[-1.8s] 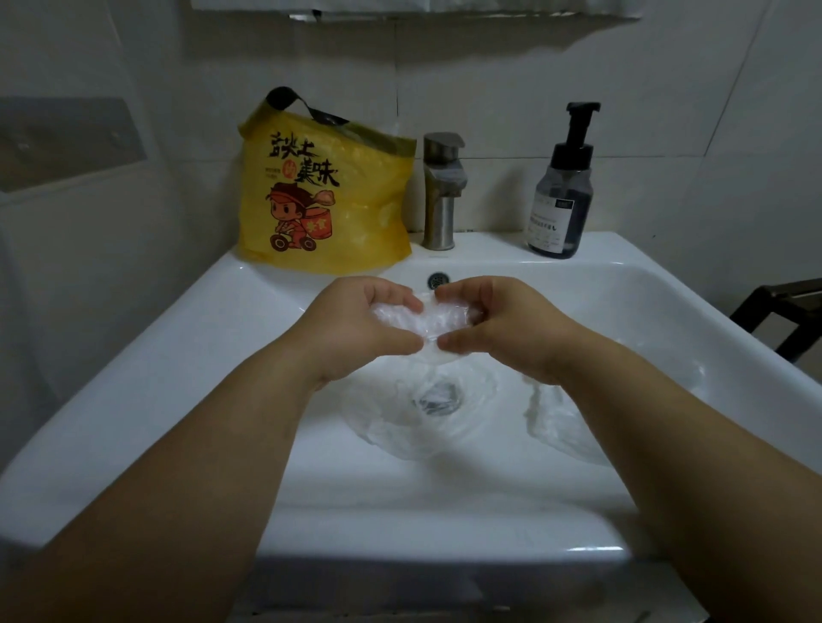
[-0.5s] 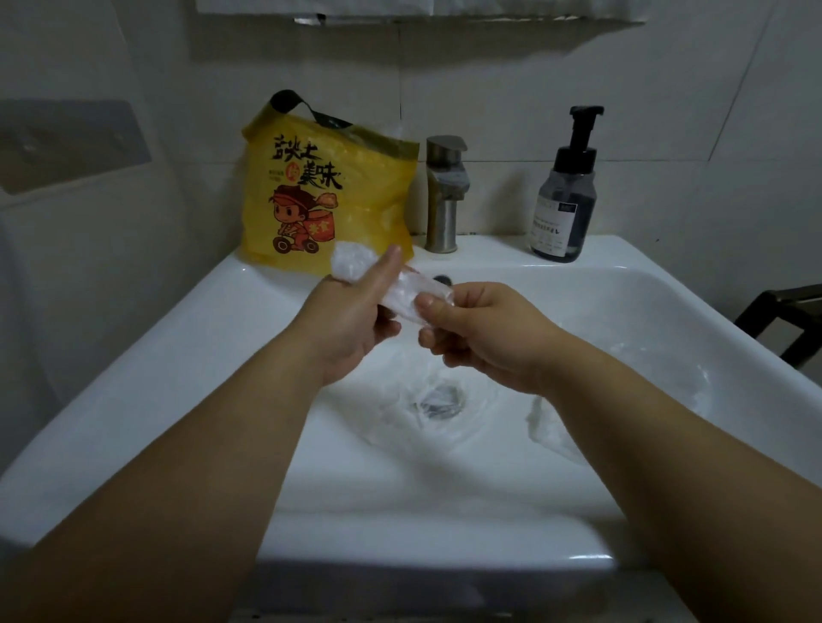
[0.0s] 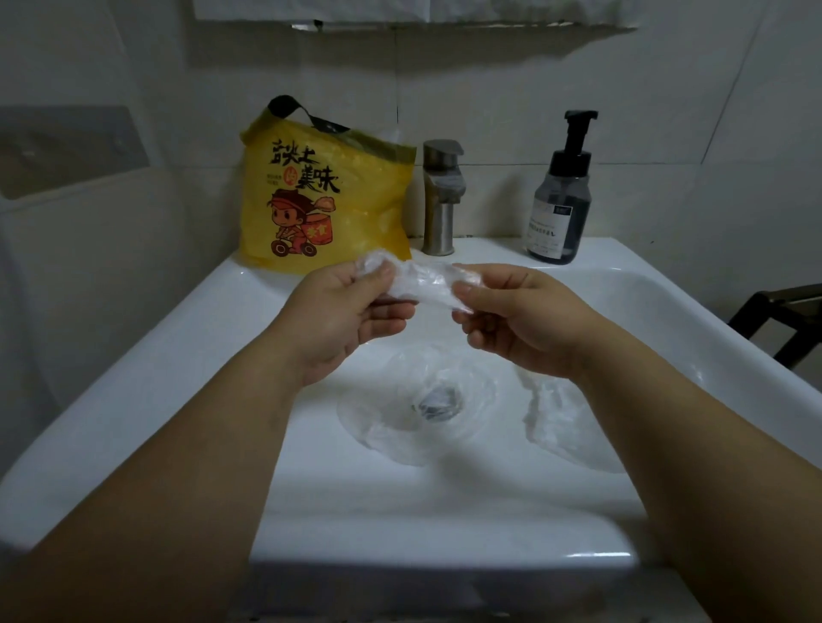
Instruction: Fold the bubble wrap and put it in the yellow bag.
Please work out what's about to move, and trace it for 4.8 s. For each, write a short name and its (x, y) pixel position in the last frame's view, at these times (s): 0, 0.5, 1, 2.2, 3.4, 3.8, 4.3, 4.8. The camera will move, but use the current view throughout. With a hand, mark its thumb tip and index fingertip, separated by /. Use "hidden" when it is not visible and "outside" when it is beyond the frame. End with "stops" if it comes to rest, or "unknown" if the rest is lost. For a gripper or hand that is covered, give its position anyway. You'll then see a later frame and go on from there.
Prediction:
clear plastic wrap: (419, 281) (425, 289) (408, 281) (404, 291) hidden hidden (352, 127) (352, 127)
left hand: (395, 264)/(413, 273) (383, 289)/(416, 279) (412, 269)/(403, 253) (367, 238)/(386, 279) (295, 107)/(302, 101) (291, 105)/(295, 93) (318, 164)/(311, 147) (405, 434)/(400, 411)
right hand: (446, 289)/(431, 279) (457, 291)/(455, 295) (433, 305)/(429, 313) (430, 305)/(426, 316) (370, 154)/(370, 169) (343, 104)/(357, 120) (393, 145)/(386, 148) (428, 358)/(439, 355)

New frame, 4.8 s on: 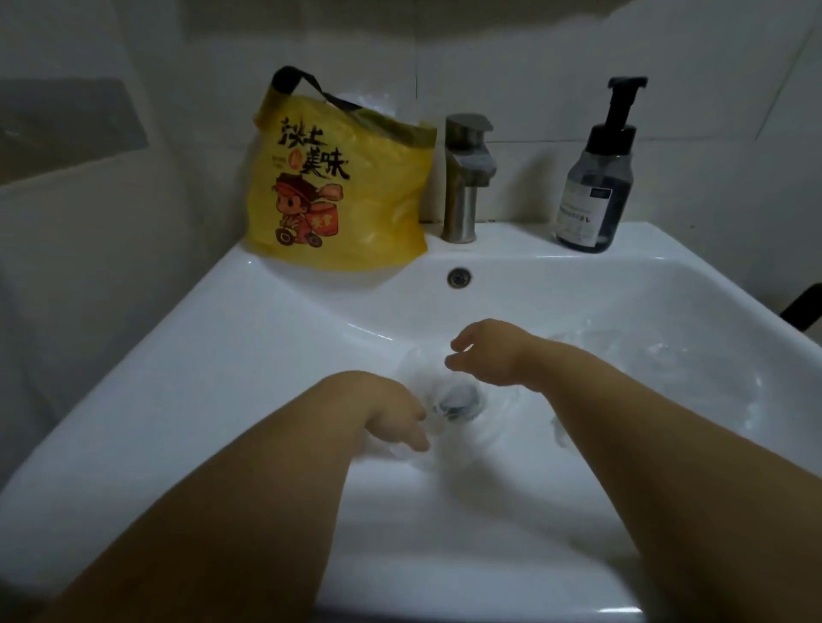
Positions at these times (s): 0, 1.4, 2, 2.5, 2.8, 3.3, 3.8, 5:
clear plastic wrap: (450, 409) (421, 346) (404, 343) (431, 287) (435, 294) (437, 323) (414, 294) (423, 271)
left hand: (426, 436)/(418, 409) (460, 280)/(460, 280) (420, 265)/(401, 280) (381, 250)/(393, 244) (386, 205)/(416, 262) (447, 298)/(450, 300) (356, 225)/(369, 238) (351, 228)/(330, 203)
right hand: (450, 356)/(461, 352) (430, 241)/(443, 229) (426, 280)/(429, 281) (489, 226)/(484, 232) (484, 221)/(485, 242) (468, 212)/(459, 251) (465, 207)/(434, 232) (471, 244)/(511, 216)

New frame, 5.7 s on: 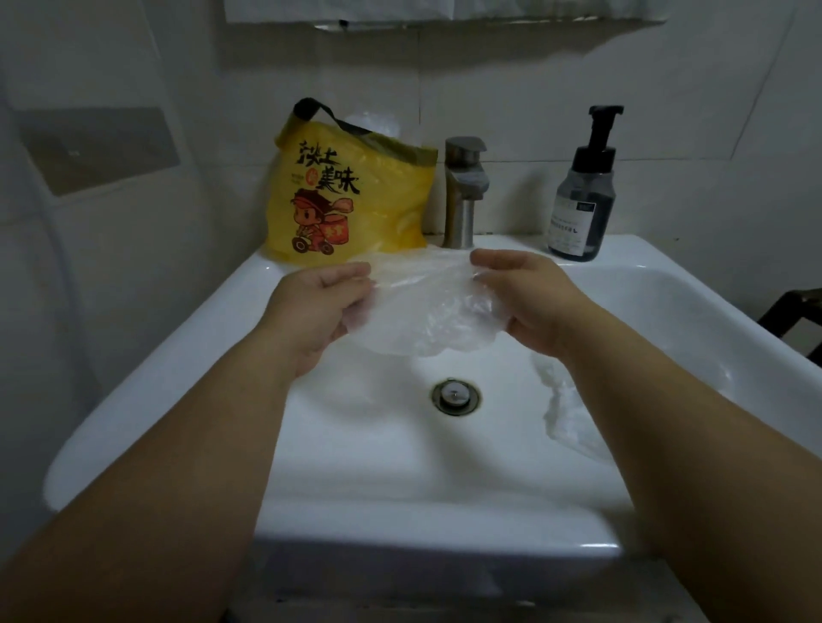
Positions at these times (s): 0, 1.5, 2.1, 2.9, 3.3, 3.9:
clear plastic wrap: (421, 303) (432, 254) (450, 226) (400, 316) (385, 316) (396, 286)
left hand: (374, 283)/(370, 263) (418, 311)/(414, 302) (423, 323)/(435, 309) (412, 287)/(412, 292) (387, 292)/(404, 302) (396, 291)/(401, 280)
right hand: (464, 281)/(458, 260) (450, 219)/(407, 259) (376, 291)/(361, 304) (415, 282)/(401, 277) (406, 287)/(413, 230) (388, 274)/(406, 307)

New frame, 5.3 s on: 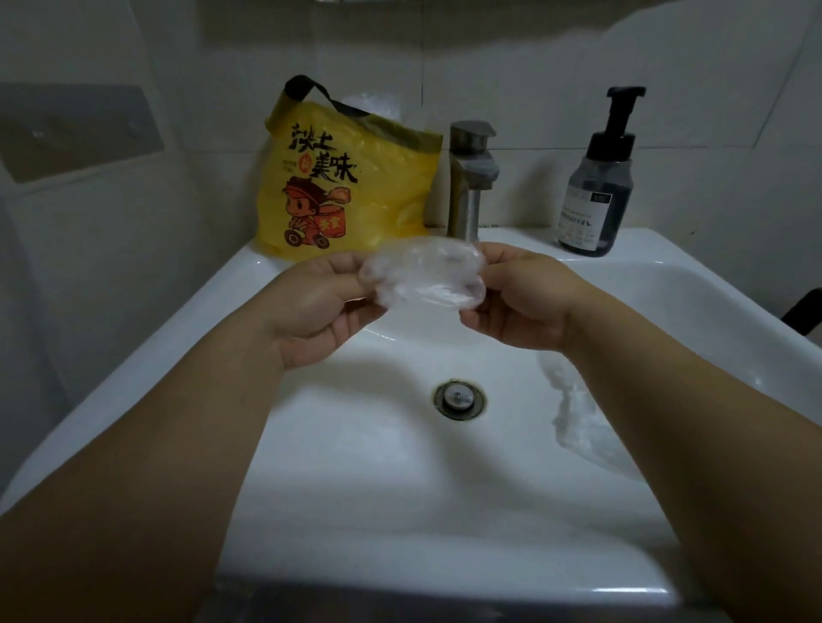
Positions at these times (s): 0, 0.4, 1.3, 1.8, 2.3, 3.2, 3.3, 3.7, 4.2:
clear plastic wrap: (426, 272) (430, 288) (420, 300) (414, 283) (407, 258) (379, 257) (383, 264) (404, 264) (424, 271)
left hand: (390, 282)/(401, 263) (394, 292)/(407, 286) (408, 310)/(409, 279) (398, 278)/(396, 286) (389, 217)/(389, 239) (399, 226)/(434, 252) (390, 223)/(418, 250) (390, 237)/(396, 248) (385, 270)/(399, 264)
right hand: (447, 281)/(440, 258) (462, 269)/(436, 268) (436, 314)/(425, 256) (433, 270)/(437, 265) (419, 268)/(416, 285) (396, 289)/(398, 312) (398, 291)/(402, 311) (430, 262)/(416, 252) (450, 264)/(440, 253)

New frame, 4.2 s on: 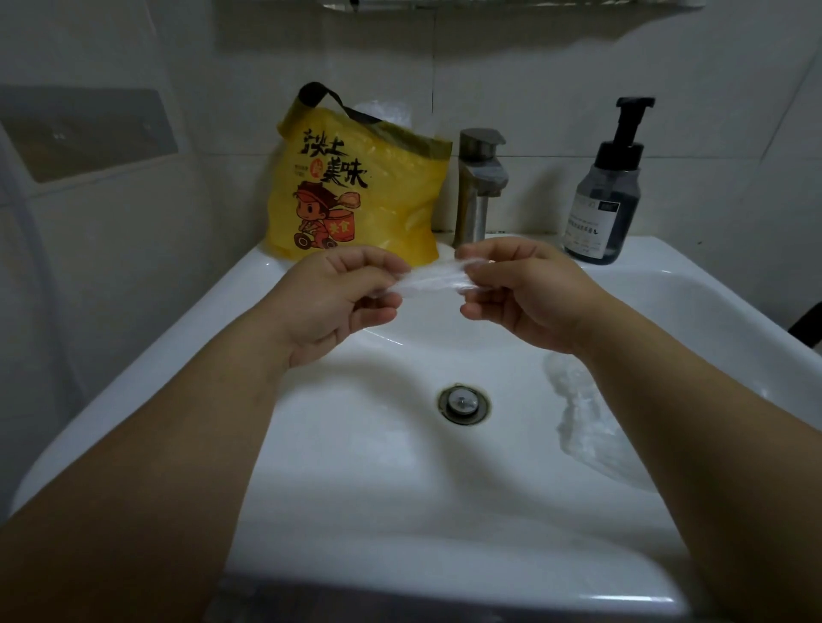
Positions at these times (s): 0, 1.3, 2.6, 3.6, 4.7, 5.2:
clear plastic wrap: (433, 276) (423, 274) (386, 275) (388, 97) (375, 115) hidden
left hand: (394, 274)/(408, 269) (400, 244)/(416, 266) (391, 230)/(381, 258) (350, 78)/(353, 91) (333, 91)/(295, 44) (381, 198)/(311, 89)
right hand: (459, 270)/(450, 259) (467, 263)/(456, 266) (410, 293)/(413, 314) (428, 100)/(422, 109) (401, 148)/(413, 161) (450, 126)/(428, 102)

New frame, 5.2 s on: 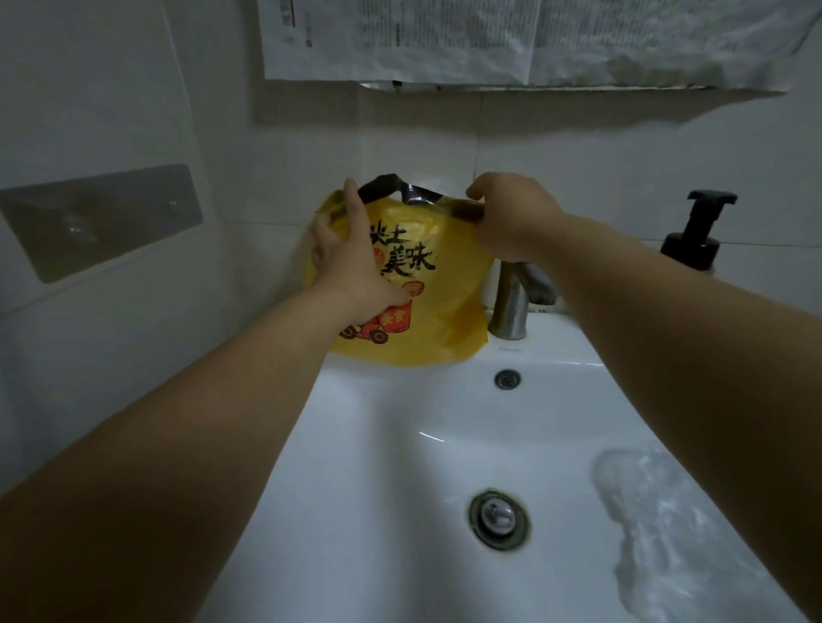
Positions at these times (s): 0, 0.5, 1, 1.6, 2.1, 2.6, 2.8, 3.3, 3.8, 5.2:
clear plastic wrap: (678, 540) (678, 540) (611, 506) (461, 457) (461, 475) (509, 440) (498, 451) (468, 477) (520, 444) (485, 392)
left hand: (415, 290)/(346, 174) (554, 403)/(521, 341) (545, 456)/(518, 410) (466, 418)/(453, 419) (481, 425)/(495, 412) (525, 435)/(496, 382) (503, 416)/(477, 386) (476, 388)/(477, 392) (482, 391)/(498, 388) (429, 332)/(440, 340)
right hand: (496, 216)/(471, 186) (623, 437)/(609, 408) (606, 479)/(601, 486) (584, 406)/(574, 395) (522, 459)/(507, 410) (552, 412)/(593, 423) (542, 426)/(587, 444) (523, 447)/(537, 450) (599, 397)/(618, 402) (586, 369)/(561, 387)

